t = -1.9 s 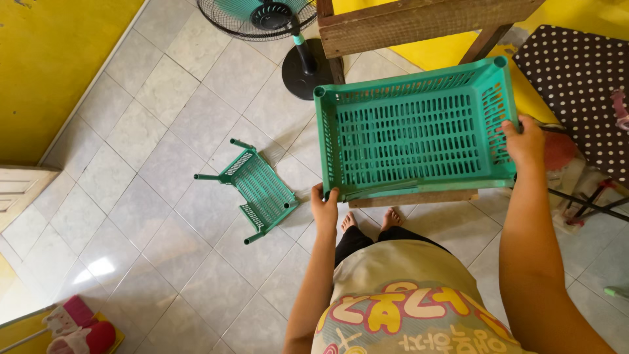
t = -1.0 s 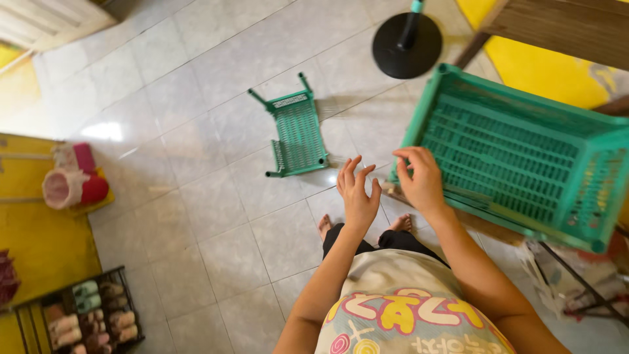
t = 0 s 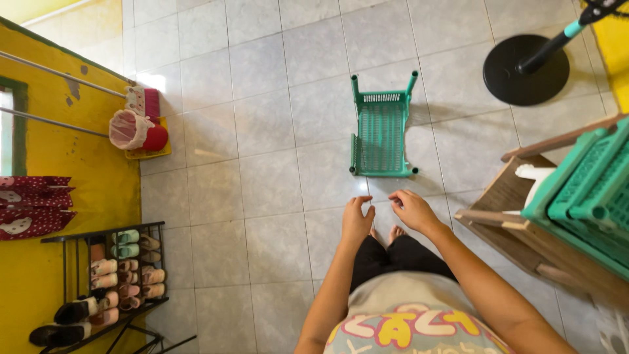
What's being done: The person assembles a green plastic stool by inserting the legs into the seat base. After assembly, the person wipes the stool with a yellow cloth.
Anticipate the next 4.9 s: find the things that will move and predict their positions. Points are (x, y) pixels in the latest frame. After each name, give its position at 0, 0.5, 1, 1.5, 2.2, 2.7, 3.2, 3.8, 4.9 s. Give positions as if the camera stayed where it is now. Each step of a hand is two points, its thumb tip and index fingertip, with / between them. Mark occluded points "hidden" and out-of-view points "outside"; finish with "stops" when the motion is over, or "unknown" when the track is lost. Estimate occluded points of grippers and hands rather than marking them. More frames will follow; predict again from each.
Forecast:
broken green plastic rack base: (381, 137) (381, 137) (382, 140) (376, 140) (376, 144) (378, 147) (376, 148) (375, 149) (378, 153)
green plastic tube leg: (412, 171) (412, 171) (414, 172) (401, 178) (395, 184) (399, 178) (395, 174) (393, 170) (388, 168)
left hand: (373, 208)/(369, 198) (382, 200)/(380, 194) (395, 187)/(392, 179) (389, 194)/(392, 179) (389, 186)/(389, 184) (395, 188)/(395, 181) (394, 184)/(390, 174) (391, 187)/(386, 182) (386, 187)/(383, 183)
right hand: (393, 204)/(393, 199) (402, 188)/(406, 184) (404, 170)/(412, 167) (393, 179)/(398, 175) (387, 181)/(392, 181) (390, 175)/(393, 178) (386, 169)/(388, 175) (382, 173)/(383, 176) (380, 167)/(381, 174)

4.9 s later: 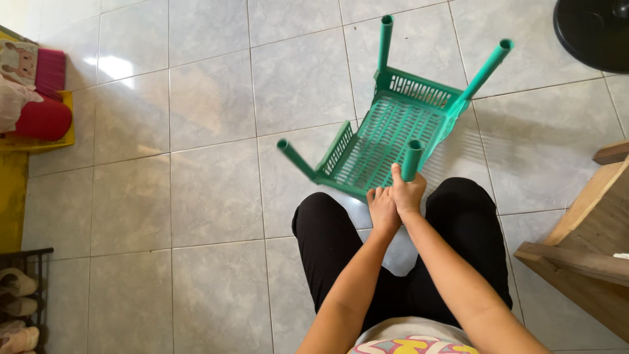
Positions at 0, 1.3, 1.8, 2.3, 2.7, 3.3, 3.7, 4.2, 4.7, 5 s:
broken green plastic rack base: (389, 140) (362, 139) stops
green plastic tube leg: (410, 164) (459, 149) (614, 150) (415, 162) (408, 170) (434, 142) outside hidden outside outside
green plastic tube leg with sticker mark: (486, 71) (486, 71) (486, 71) (486, 71) (459, 113) (435, 141) stops
left hand: (400, 201)/(396, 194) (452, 154)/(447, 139) (608, 158)/(594, 135) (421, 158)/(419, 154) (417, 165)/(413, 163) (439, 147)/(443, 147) outside unknown
right hand: (394, 164)/(396, 176) (450, 159)/(461, 152) (599, 184)/outside (444, 147)/(456, 135) (446, 118)/(457, 112) (443, 164)/(451, 143) outside unknown

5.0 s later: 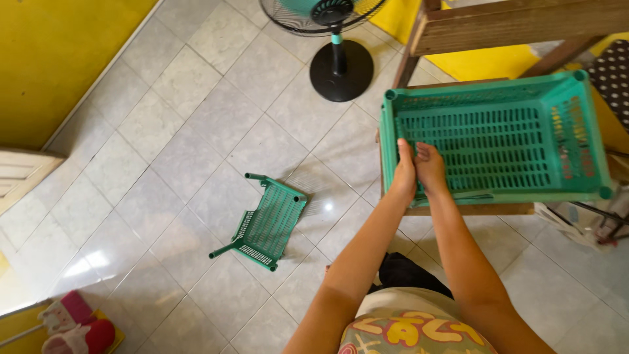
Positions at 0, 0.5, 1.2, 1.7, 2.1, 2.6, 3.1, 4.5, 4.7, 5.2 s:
left hand: (400, 142)/(411, 137) (299, 201)/(317, 200) (308, 222)/(312, 219) (311, 208)/(300, 206) (314, 215)/(308, 211) (317, 216)/(311, 210) stops
right hand: (411, 153)/(418, 139) (307, 207)/(303, 195) (308, 211)/(310, 198) (299, 204)/(302, 198) (300, 211)/(304, 205) (302, 202)/(307, 203) (301, 209)/(305, 209) stops

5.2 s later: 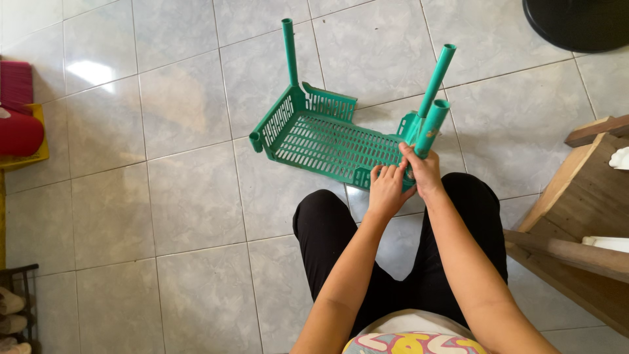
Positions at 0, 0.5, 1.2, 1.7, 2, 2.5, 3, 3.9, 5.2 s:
broken green plastic rack base: (336, 145) (335, 156) (335, 154) (336, 151) (333, 149) (333, 147) (333, 144) (334, 140) (323, 141)
green plastic tube leg with sticker mark: (431, 129) (426, 134) (427, 138) (416, 145) (414, 144) (416, 150) (415, 146) (404, 148) (405, 36)
left hand: (415, 186)/(403, 165) (412, 186)/(406, 170) (406, 181)/(406, 176) (403, 184)/(400, 177) (406, 188)/(399, 180) (402, 190)/(398, 185) (404, 193)/(396, 182) (378, 202)/(376, 190) (399, 71)/(406, 71)
right hand: (402, 146)/(405, 157) (403, 148)/(407, 152) (407, 152)/(413, 155) (397, 163)/(403, 161) (395, 166)/(397, 167) (392, 162)/(398, 168) (390, 163)/(396, 169) (381, 164)/(394, 161) (412, 85)/(419, 60)

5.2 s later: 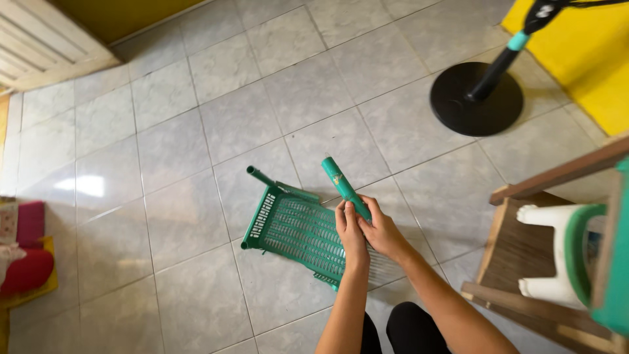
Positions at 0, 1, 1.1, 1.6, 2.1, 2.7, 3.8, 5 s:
green plastic tube leg with sticker mark: (345, 189) outside outside outside outside outside hidden hidden
left hand: (347, 205)/(352, 200) outside outside outside outside outside (375, 284)/(373, 279) (346, 268)/(346, 257)
right hand: (356, 215)/(358, 197) outside outside outside outside outside (380, 293)/(375, 275) (366, 239)/(382, 229)

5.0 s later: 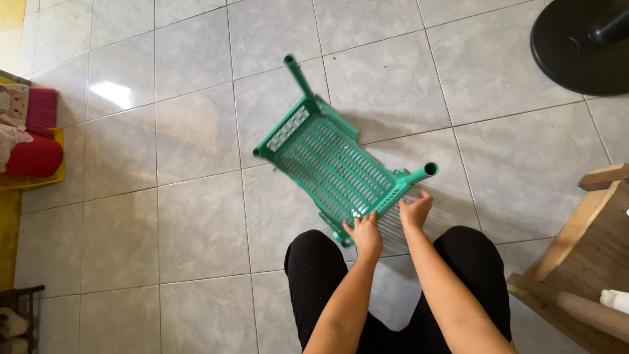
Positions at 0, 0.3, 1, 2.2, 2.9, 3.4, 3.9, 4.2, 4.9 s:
broken green plastic rack base: (332, 167) (332, 156) (319, 157) (333, 155) (336, 152) stops
left hand: (369, 224)/(373, 210) (364, 217)/(360, 202) (363, 220)/(358, 211) (364, 219)/(364, 217) (364, 224)/(361, 212) (357, 225)/(353, 217) (346, 223)/(344, 216) (346, 225)/(343, 217) (341, 224)/(338, 217)
right hand: (401, 195)/(425, 188) (388, 195)/(400, 187) (359, 217)/(365, 210) (359, 213)/(366, 214) (360, 221)/(363, 212) (351, 230)/(351, 219) (340, 227)/(340, 223) (341, 230)/(339, 226) (335, 229)/(332, 225)

